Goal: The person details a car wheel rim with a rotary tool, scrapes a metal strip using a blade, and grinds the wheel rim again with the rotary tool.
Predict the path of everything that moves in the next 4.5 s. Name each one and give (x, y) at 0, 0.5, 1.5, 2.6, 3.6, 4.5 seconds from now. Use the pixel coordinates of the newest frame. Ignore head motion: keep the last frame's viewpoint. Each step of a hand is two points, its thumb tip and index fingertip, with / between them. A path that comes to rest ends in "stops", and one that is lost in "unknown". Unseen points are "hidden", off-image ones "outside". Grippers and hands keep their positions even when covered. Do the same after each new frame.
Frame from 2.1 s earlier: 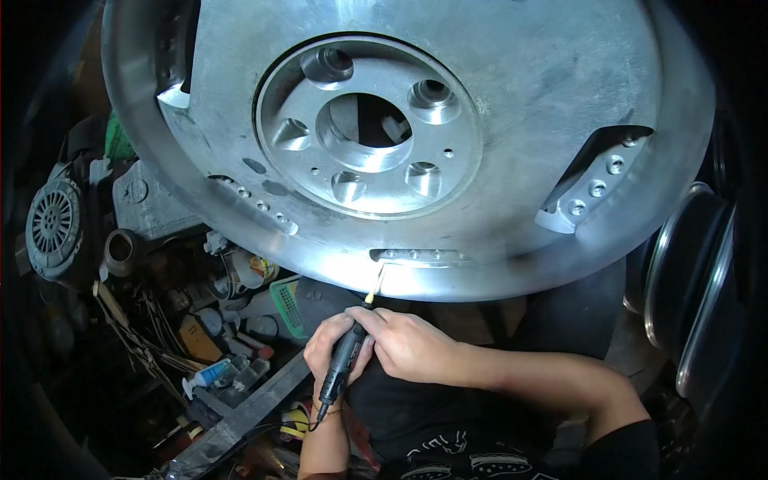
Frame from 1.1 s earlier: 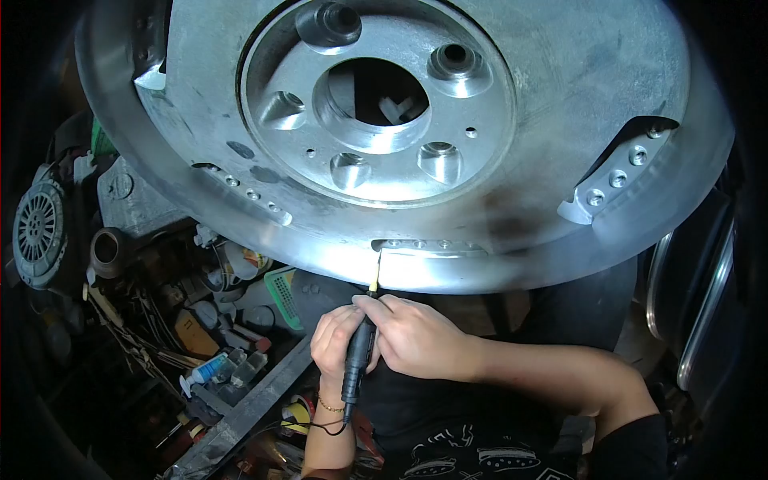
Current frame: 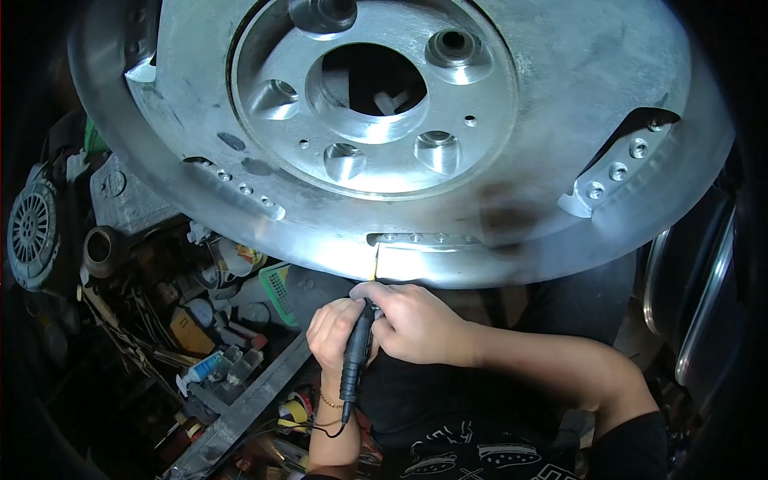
right hand: (381, 319)/(363, 296) (387, 319)/(367, 292) (388, 322)/(370, 296) (369, 318)/(361, 294) (370, 319)/(361, 296) (364, 327)/(357, 290)

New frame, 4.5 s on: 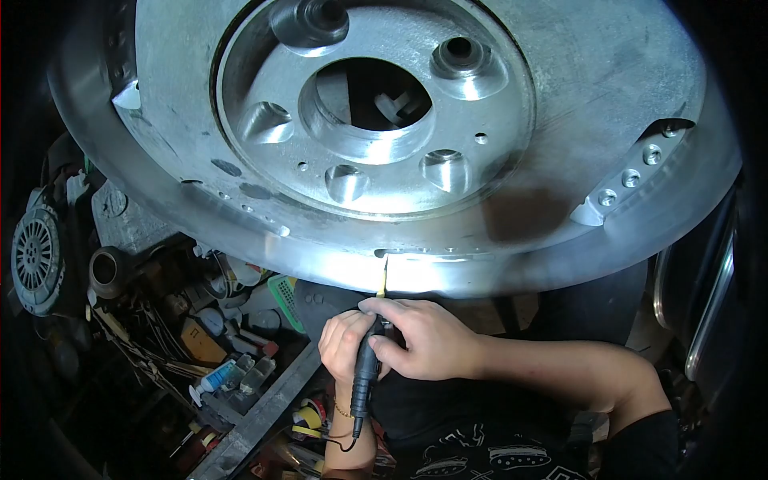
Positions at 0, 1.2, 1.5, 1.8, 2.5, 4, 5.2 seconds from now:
right hand: (375, 342)/(367, 305) (373, 344)/(364, 304) (375, 343)/(367, 305) (371, 347)/(368, 310) (363, 361)/(365, 316) (368, 358)/(370, 315) (369, 356)/(375, 317)

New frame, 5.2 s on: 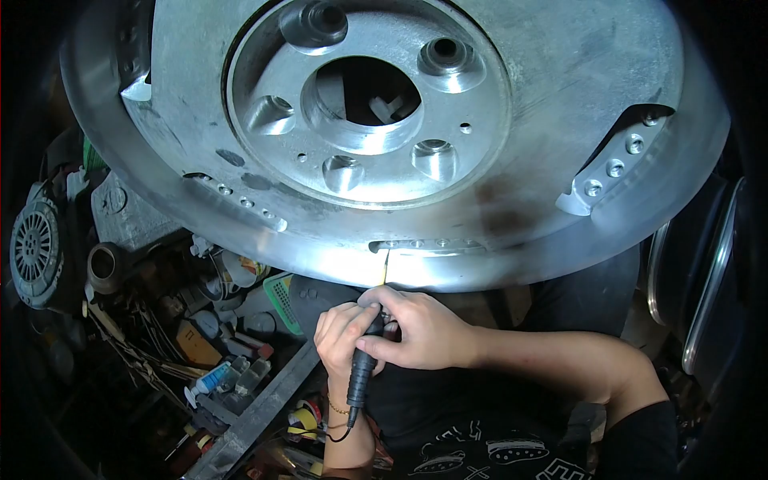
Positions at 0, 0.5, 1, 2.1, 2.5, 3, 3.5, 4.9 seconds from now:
black rotary tool: (362, 360) (361, 361) (362, 361) (361, 362) (362, 363) (372, 360) (376, 379) (444, 361)
left hand: (384, 328)/(374, 307) (385, 328)/(372, 307) (384, 327)/(373, 308) (383, 329)/(370, 310) (382, 327)/(371, 308) (388, 331)/(383, 308) (408, 353)/(387, 335) (457, 337)/(436, 311)
right hand: (364, 347)/(369, 310) (364, 346)/(364, 303) (363, 348)/(367, 310) (363, 348)/(365, 311) (361, 349)/(359, 309) (369, 349)/(372, 308) (407, 367)/(407, 321) (419, 400)/(444, 308)

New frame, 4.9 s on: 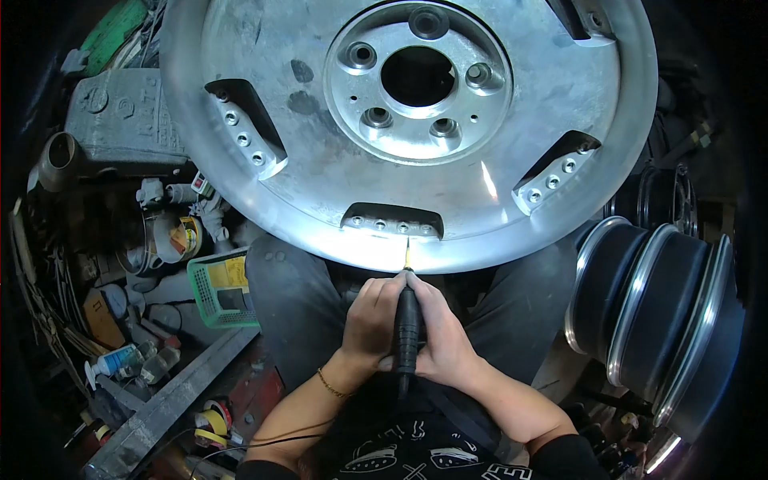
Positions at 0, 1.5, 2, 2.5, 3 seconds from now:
black rotary tool: (407, 326) (383, 329) (358, 373) (325, 398) (298, 393)
left hand: (415, 309)/(404, 275) (391, 301)/(376, 273) (377, 337)/(349, 309) (328, 363)/(282, 379) (295, 380)/(271, 385)
right hand: (380, 370)/(413, 271) (363, 365)/(383, 267) (365, 429)/(371, 389) (368, 438)/(361, 394) (326, 423)/(328, 391)

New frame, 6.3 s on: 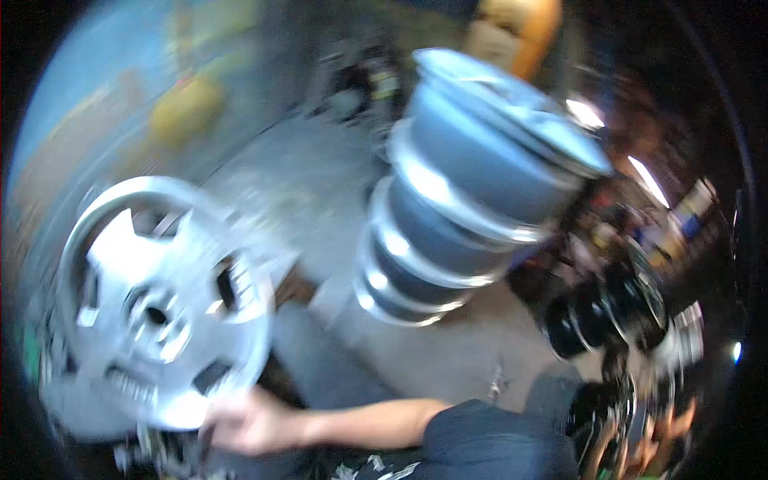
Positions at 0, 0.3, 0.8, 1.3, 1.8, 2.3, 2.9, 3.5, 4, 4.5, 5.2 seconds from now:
steel utility blade: hidden (254, 406) (234, 442) outside outside (213, 479) (210, 474) (210, 471) (207, 473) (207, 472) (211, 468)
left hand: outside/(208, 476) (216, 477)/(209, 473) outside/(215, 475) outside/(220, 474) outside/(218, 475) (220, 479)/(218, 473) (223, 476)/(218, 470) (229, 473)/(223, 471) stops
right hand: (220, 417)/(211, 401) (261, 416)/(257, 416) (230, 465)/(212, 458) (237, 470)/(217, 466) (237, 467)/(216, 465) (237, 468)/(217, 465) (232, 464)/(218, 460) (232, 463)/(216, 457) (233, 466)/(213, 459) (233, 467)/(214, 458) (236, 465)/(223, 456)

